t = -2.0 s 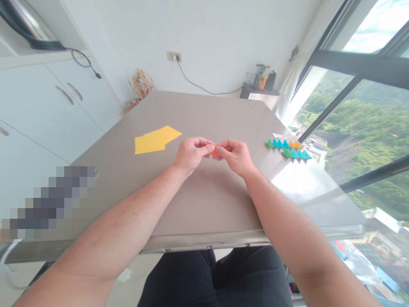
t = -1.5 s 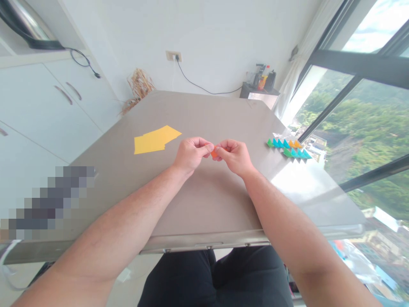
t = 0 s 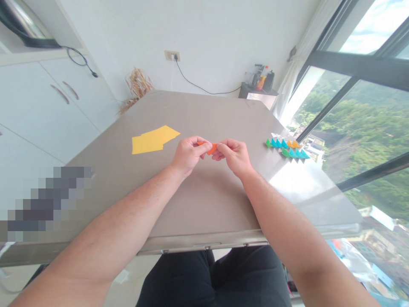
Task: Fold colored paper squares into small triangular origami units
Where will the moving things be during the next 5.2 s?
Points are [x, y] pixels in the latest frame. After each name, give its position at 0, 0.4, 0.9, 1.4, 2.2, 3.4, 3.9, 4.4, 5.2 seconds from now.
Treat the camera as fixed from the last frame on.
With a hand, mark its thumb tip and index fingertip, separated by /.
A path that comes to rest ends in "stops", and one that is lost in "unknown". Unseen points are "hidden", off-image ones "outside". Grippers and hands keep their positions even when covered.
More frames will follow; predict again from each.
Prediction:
right hand: [217, 146]/[215, 151] [216, 148]/[216, 152] [215, 149]/[214, 152] [216, 150]/[215, 153] [214, 146]/[217, 154] [212, 149]/[217, 156] [214, 151]/[213, 159] [212, 153]/[212, 155] [218, 151]/[217, 152]

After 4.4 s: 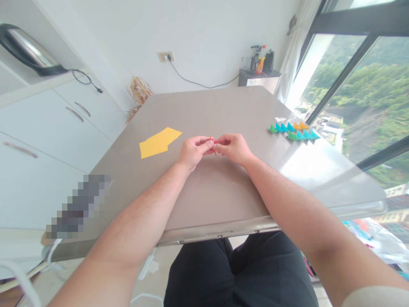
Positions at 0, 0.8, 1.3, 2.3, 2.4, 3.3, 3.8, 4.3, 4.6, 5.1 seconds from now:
orange origami paper: [213, 144] [215, 144] [213, 141] [213, 150] [213, 151] [212, 152] [212, 149] [212, 146] [212, 140] [211, 138]
left hand: [216, 142]/[214, 140] [215, 140]/[215, 141] [215, 142]/[213, 140] [213, 150]/[212, 154] [211, 150]/[211, 155] [211, 149]/[209, 155] [210, 147]/[210, 152] [214, 145]/[211, 148] [215, 143]/[213, 143] [212, 138]/[211, 141]
right hand: [213, 146]/[214, 148] [219, 144]/[218, 145] [217, 142]/[214, 143] [217, 152]/[221, 154] [217, 152]/[222, 155] [215, 152]/[222, 156] [215, 149]/[220, 153] [213, 143]/[220, 149] [211, 140]/[218, 146] [214, 137]/[217, 134]

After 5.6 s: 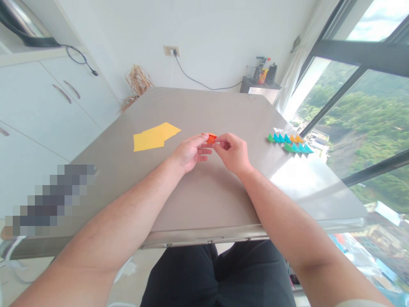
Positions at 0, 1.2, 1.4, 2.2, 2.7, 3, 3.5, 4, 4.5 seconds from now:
orange origami paper: [212, 139] [212, 139] [212, 138] [211, 138] [209, 138] [209, 138] [207, 149] [207, 148] [212, 143]
left hand: [210, 135]/[212, 138] [213, 134]/[217, 140] [213, 135]/[215, 139] [217, 141]/[213, 142] [217, 143]/[210, 132] [217, 142]/[213, 137] [210, 142]/[209, 142] [210, 142]/[210, 143] [215, 144]/[213, 140]
right hand: [215, 145]/[216, 145] [215, 145]/[215, 148] [216, 144]/[216, 147] [214, 140]/[216, 142] [215, 139]/[214, 137] [214, 140]/[216, 142] [213, 147]/[212, 149] [213, 147]/[213, 149] [217, 144]/[218, 145]

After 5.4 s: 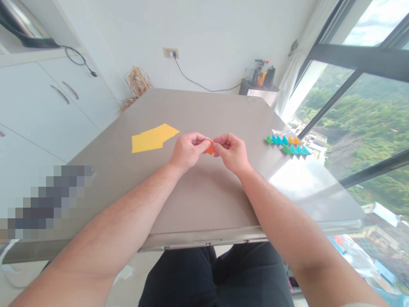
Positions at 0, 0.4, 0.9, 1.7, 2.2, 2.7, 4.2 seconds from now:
right hand: [214, 145]/[216, 143] [213, 146]/[216, 145] [208, 150]/[214, 156] [214, 147]/[215, 152] [212, 148]/[215, 154] [211, 151]/[217, 157] [216, 146]/[219, 143]

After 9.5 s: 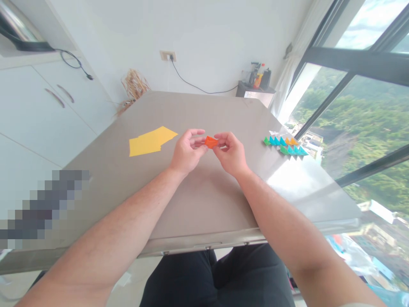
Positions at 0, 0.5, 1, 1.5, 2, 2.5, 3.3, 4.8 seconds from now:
left hand: [210, 147]/[204, 133] [203, 140]/[209, 140] [209, 145]/[207, 146] [211, 149]/[208, 147] [210, 149]/[208, 146] [209, 148]/[208, 146] stops
right hand: [215, 147]/[215, 139] [221, 146]/[215, 146] [212, 147]/[212, 149] [210, 150]/[212, 153] [213, 149]/[212, 148] [216, 150]/[212, 147] [208, 150]/[211, 149] [208, 149]/[211, 151]

